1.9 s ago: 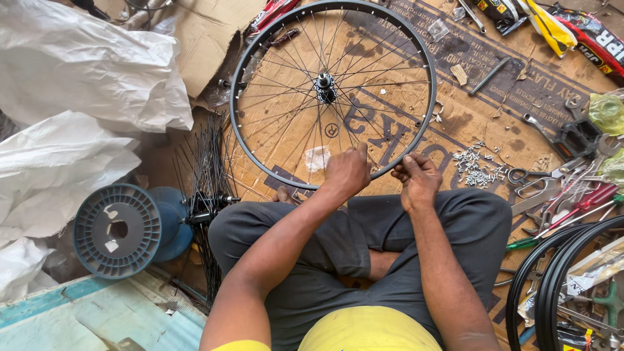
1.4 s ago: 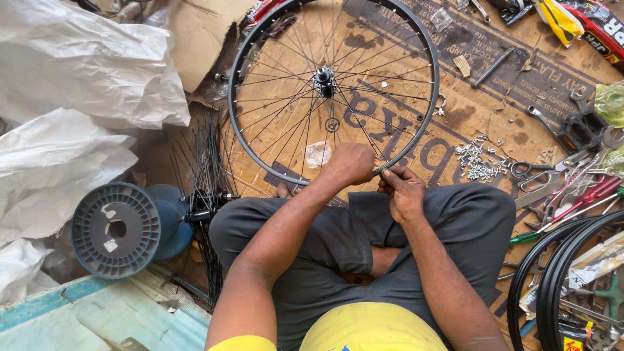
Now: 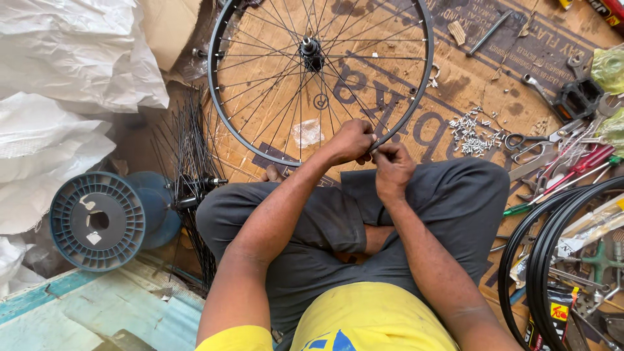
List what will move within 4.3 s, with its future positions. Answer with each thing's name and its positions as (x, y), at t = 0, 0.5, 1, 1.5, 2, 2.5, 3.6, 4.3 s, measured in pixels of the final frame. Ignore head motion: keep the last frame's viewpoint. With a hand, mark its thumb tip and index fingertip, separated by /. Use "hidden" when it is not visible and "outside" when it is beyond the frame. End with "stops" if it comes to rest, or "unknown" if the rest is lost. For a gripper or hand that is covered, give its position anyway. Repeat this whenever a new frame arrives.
spoked bicycle wheel: (316, 57) (312, 63) (311, 62) (298, 61) (288, 60) (308, 50) (311, 54) (316, 50)
left hand: (375, 135)/(373, 142) (375, 136)/(374, 142) (371, 136)/(369, 142) (361, 135)/(359, 141) (351, 131)/(342, 136) (370, 130)/(364, 132) (364, 131)/(356, 135) (363, 135)/(353, 140)
right hand: (377, 148)/(380, 149) (382, 148)/(388, 146) (374, 149)/(376, 150) (364, 146)/(370, 145) (358, 144)/(360, 142) (373, 139)/(374, 137) (371, 141)/(374, 141) (421, 100)/(422, 104)

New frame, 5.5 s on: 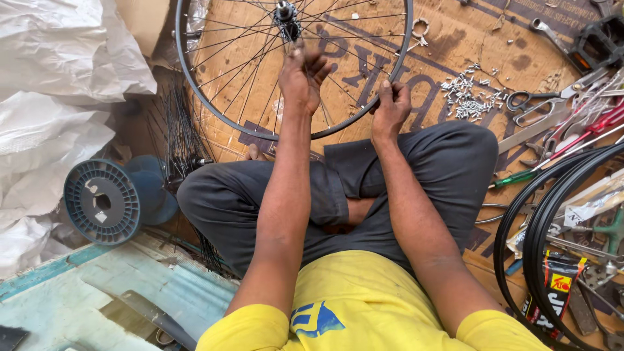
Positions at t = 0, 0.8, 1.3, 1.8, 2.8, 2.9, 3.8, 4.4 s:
spoked bicycle wheel: (291, 22) (271, 35) (276, 35) (275, 41) (277, 55) (277, 54) (269, 49) (266, 49)
left hand: (305, 52)/(306, 47) (342, 101)/(331, 97) (346, 90)/(336, 86) (343, 88)/(334, 84) (338, 95)/(331, 88) (337, 95)/(330, 88) (342, 110)/(338, 113) (340, 114)/(336, 117)
right hand: (386, 83)/(384, 89) (419, 75)/(419, 65) (444, 70)/(440, 74) (454, 54)/(456, 51) (350, 114)/(352, 113) (347, 116)/(350, 115) (341, 124)/(346, 121) (341, 125)/(343, 123)

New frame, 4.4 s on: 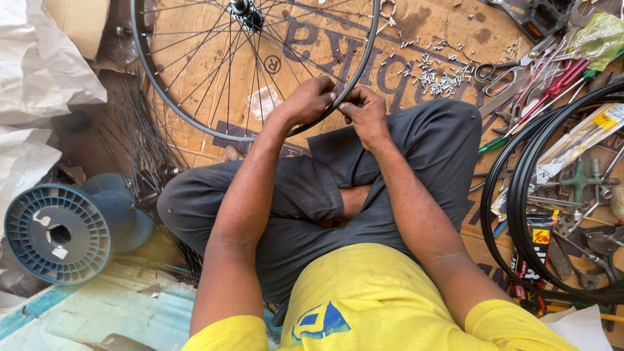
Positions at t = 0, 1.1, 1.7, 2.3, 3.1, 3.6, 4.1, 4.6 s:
spoked bicycle wheel: (252, 19) (252, 23) (255, 20) (260, 22) (265, 29) (263, 41) stops
left hand: (339, 92)/(334, 97) (335, 101)/(332, 105) (341, 94)/(331, 105) (343, 95)/(333, 104) (342, 90)/(334, 100) (329, 80)/(318, 59) (331, 75)/(328, 70) (347, 75)/(343, 84)
right hand: (341, 105)/(343, 103) (373, 92)/(374, 79) (388, 80)/(386, 73) (370, 84)/(367, 83) (372, 76)/(370, 74) (364, 75)/(364, 81) (356, 89)/(356, 85) (354, 91)/(358, 91)

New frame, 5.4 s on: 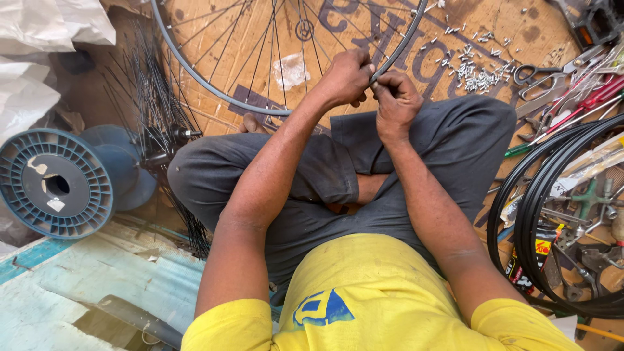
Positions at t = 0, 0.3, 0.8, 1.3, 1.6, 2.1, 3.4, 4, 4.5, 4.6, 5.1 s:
spoked bicycle wheel: (287, 4) outside outside outside outside outside outside outside outside outside (588, 33)
left hand: (372, 65)/(369, 73) (370, 67)/(368, 76) (371, 76)/(362, 84) (374, 78)/(365, 86) (375, 83)/(367, 90) (379, 83)/(368, 95) (443, 140)/(428, 134) (472, 156)/(462, 143) (455, 151)/(449, 143) (451, 153)/(445, 144) (453, 157)/(443, 145)
right hand: (375, 83)/(379, 83) (373, 84)/(379, 83) (371, 94)/(374, 90) (377, 93)/(379, 90) (377, 95)/(380, 92) (389, 88)/(392, 86) (490, 100)/(520, 77) (508, 121)/(538, 114) (500, 121)/(527, 107) (495, 123)/(521, 109) (494, 130)/(524, 133)

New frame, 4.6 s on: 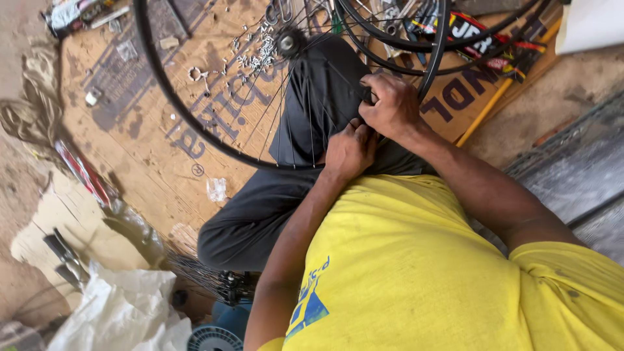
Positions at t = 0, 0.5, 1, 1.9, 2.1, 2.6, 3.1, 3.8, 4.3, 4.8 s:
spoked bicycle wheel: (290, 41) (337, 16) (333, 14) (337, 23) (336, 23) (332, 16) (327, 11) (363, 16) (365, 11) (338, 16)
left hand: (376, 134)/(369, 133) (382, 132)/(370, 133) (383, 129)/(372, 130) (393, 137)/(381, 137) (393, 137)/(382, 137) (386, 134)/(376, 135) (384, 132)/(375, 132) (411, 143)/(402, 139) (412, 142)/(407, 135) (400, 141)/(398, 134)
right hand: (369, 97)/(365, 79) (375, 98)/(387, 80) (375, 94)/(385, 75) (383, 100)/(392, 78) (382, 100)/(391, 78) (377, 97)/(386, 77) (374, 94)/(382, 75) (406, 100)/(417, 80) (407, 98)/(419, 77) (389, 93)/(399, 77)

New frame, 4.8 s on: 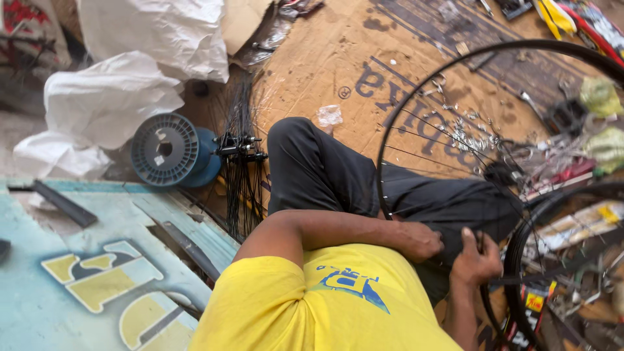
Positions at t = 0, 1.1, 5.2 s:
spoked bicycle wheel: (507, 171) (488, 158) hidden
left hand: (429, 256)/(430, 251) (435, 252)/(425, 244) (523, 280)/(541, 268)
right hand: (466, 231)/(479, 233) (460, 216)/(471, 217) (599, 314)/(600, 326)

